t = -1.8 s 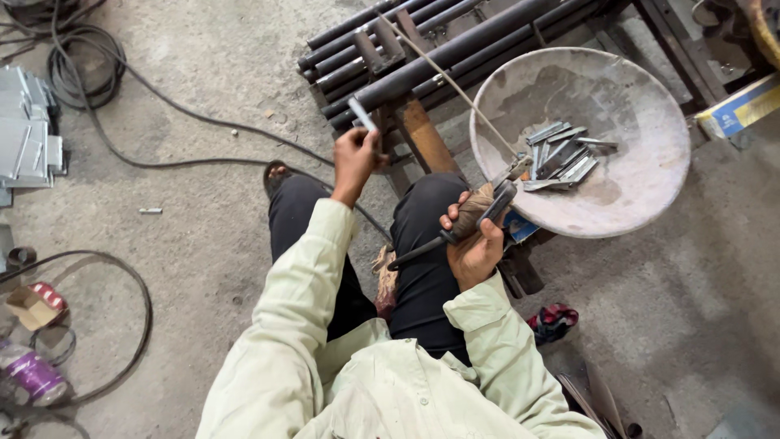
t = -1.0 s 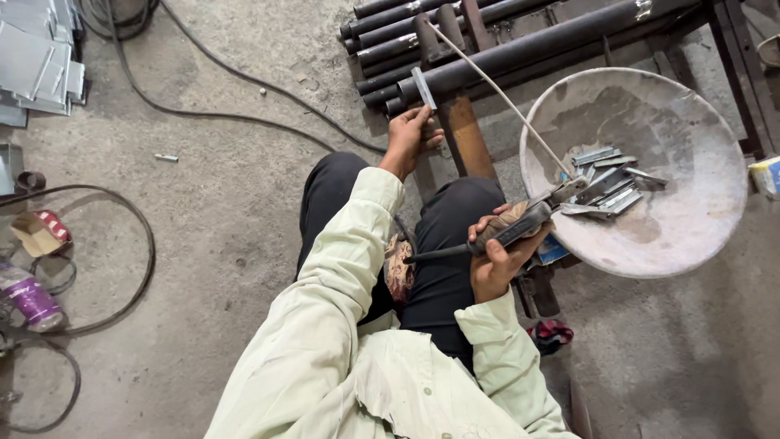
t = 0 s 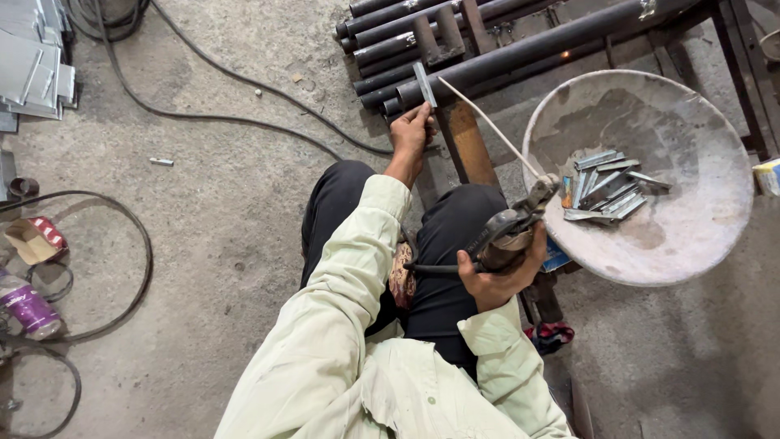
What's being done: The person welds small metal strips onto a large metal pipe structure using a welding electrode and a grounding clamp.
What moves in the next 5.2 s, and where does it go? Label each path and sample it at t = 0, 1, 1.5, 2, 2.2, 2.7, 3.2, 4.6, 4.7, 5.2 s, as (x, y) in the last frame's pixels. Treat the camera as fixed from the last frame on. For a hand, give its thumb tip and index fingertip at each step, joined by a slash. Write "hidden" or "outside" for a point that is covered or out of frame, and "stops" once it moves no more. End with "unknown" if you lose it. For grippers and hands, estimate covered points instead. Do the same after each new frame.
welding electrode holder with rod: (514, 227) (502, 229) (502, 230) (501, 229) (503, 232) (503, 230) (503, 231) (473, 238) (466, 239) (547, 240)
right hand: (465, 253)/(542, 225) (457, 258)/(528, 233) (457, 258)/(527, 238) (454, 258)/(528, 232) (455, 261)/(530, 238) (455, 259)/(528, 238) (454, 260)/(527, 238) (441, 262)/(497, 231) (436, 265)/(486, 234) (530, 249)/(581, 236)

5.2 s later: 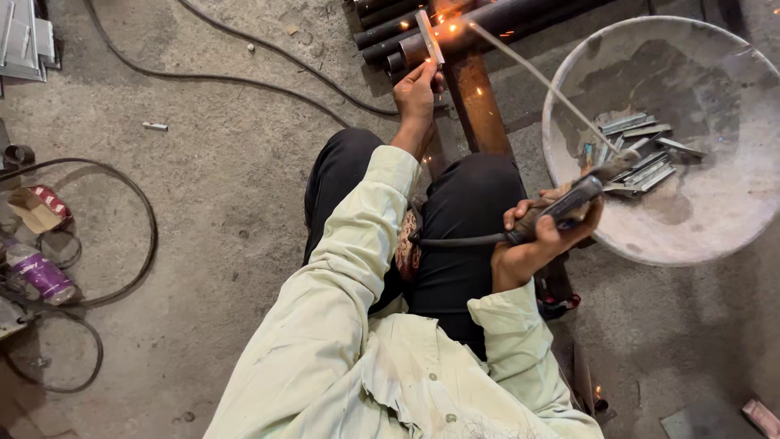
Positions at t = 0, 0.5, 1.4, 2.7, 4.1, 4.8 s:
welding electrode holder with rod: (563, 205) (525, 200) (523, 196) (529, 193) stops
right hand: (544, 216)/(600, 199) (472, 228)/(559, 199) (472, 227)/(556, 197) (476, 223)/(564, 193) stops

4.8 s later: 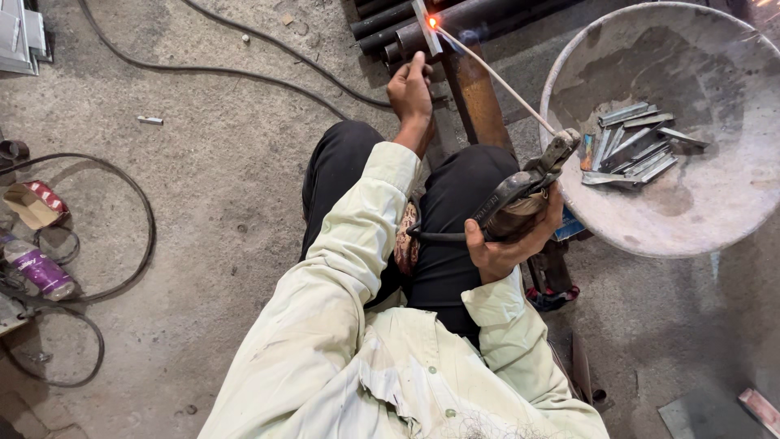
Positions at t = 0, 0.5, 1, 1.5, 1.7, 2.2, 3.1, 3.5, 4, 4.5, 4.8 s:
welding electrode holder with rod: (526, 188) (526, 188) (536, 207) (452, 215) (452, 212) (455, 200) (452, 196) (454, 201) (447, 198) stops
left hand: (417, 54)/(430, 71) (349, 33)/(371, 53) (332, 38)/(360, 46) (288, 41)/(324, 40) (279, 41)/(315, 40) (266, 39)/(306, 39) (268, 35)/(309, 37) (278, 35)/(308, 35) (273, 32)/(313, 36) stops
right hand: (473, 220)/(559, 189) (473, 221)/(559, 187) (482, 222)/(571, 197) (429, 235)/(474, 214) (430, 231)/(463, 211) (435, 223)/(459, 198) (434, 221)/(455, 194) (438, 217)/(448, 203) (433, 218)/(454, 190) (438, 226)/(444, 199) (437, 223)/(445, 198)

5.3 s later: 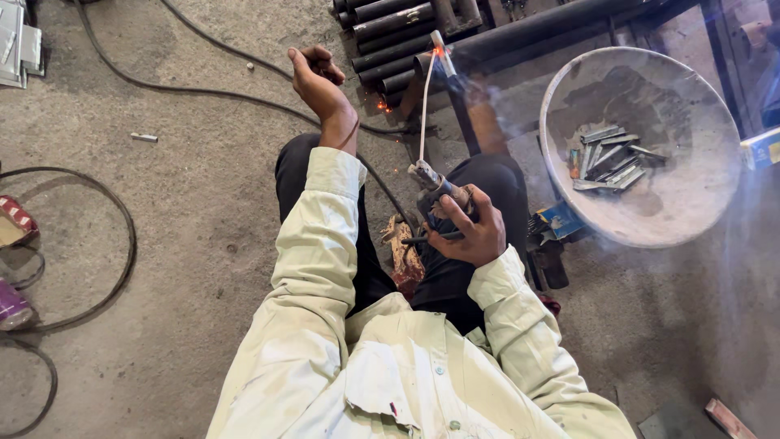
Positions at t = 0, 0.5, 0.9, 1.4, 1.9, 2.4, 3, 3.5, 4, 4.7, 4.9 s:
welding electrode holder with rod: (444, 199) (445, 197) (444, 197) (442, 201) (442, 197) (441, 200) (441, 194) (441, 195) (588, 258) (610, 307) (610, 305)
left hand: (286, 52)/(324, 56) (288, 53)/(327, 56) (288, 50)/(328, 57) (288, 53)/(328, 56) (288, 51)/(327, 58) (297, 48)/(287, 10) (299, 44)/(298, 9) (303, 45)/(305, 8) (381, 93)/(391, 93) (632, 209)/(643, 196) (620, 198)/(625, 194)
right hand: (433, 230)/(444, 197) (433, 226)/(447, 197) (433, 226)/(447, 196) (431, 227)/(444, 202) (432, 226)/(446, 197) (430, 226)/(447, 201) (431, 224)/(446, 194) (431, 222)/(448, 195) (614, 276)/(598, 232) (629, 334)/(618, 290) (627, 333)/(619, 289)

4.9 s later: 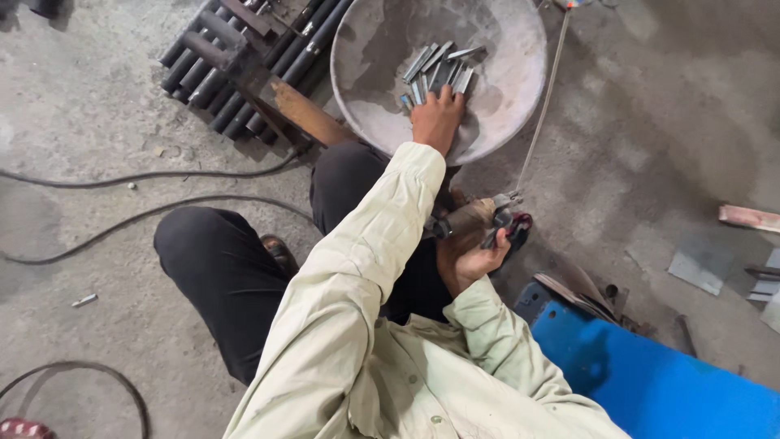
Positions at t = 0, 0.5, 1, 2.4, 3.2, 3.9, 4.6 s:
welding electrode holder with rod: (479, 217) (458, 206) (444, 211) (429, 209) (401, 211) (388, 213) (401, 210)
small metal strip: hidden hidden (390, 66) (264, 197) (234, 174) (231, 183) (240, 174)
left hand: (451, 109)/(453, 102) (452, 113)/(455, 95) (392, 61)/(390, 58) (250, 196)/(252, 185) (253, 180)/(258, 169) (237, 188)/(230, 175) (254, 186)/(254, 179)
right hand: (504, 232)/(479, 197) (488, 215)/(456, 181) (478, 212)/(452, 184) (455, 214)/(428, 185) (435, 211)/(395, 187) (420, 214)/(378, 192) (427, 217)/(394, 185)

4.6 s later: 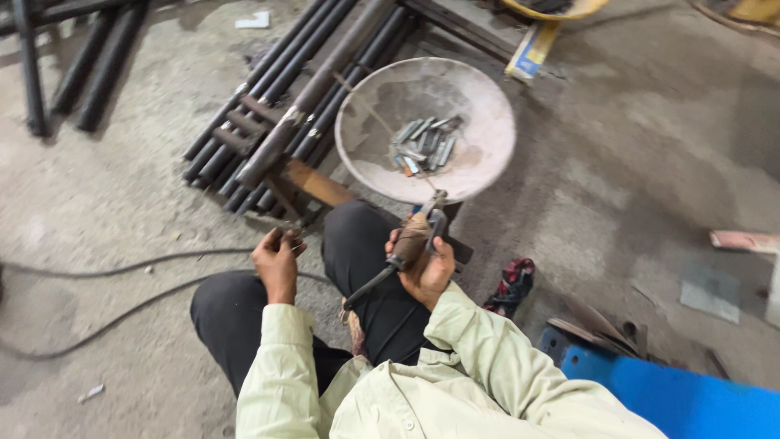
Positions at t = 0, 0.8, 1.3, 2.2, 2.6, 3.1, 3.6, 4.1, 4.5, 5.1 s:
welding electrode holder with rod: (417, 237) (410, 242) (367, 203) (362, 205) (350, 201) (346, 204) (335, 212) stops
small metal strip: (275, 223) (268, 188) (268, 187) (260, 188) stops
left hand: (287, 233)/(287, 227) (281, 202)/(287, 203) (280, 195)/(287, 198) (277, 199)/(283, 203) stops
right hand: (441, 240)/(409, 217) (427, 253)/(405, 218) (368, 209)/(364, 174) (343, 225)/(378, 174) (327, 234)/(370, 179) (325, 239)/(363, 187) (320, 251)/(348, 195) stops

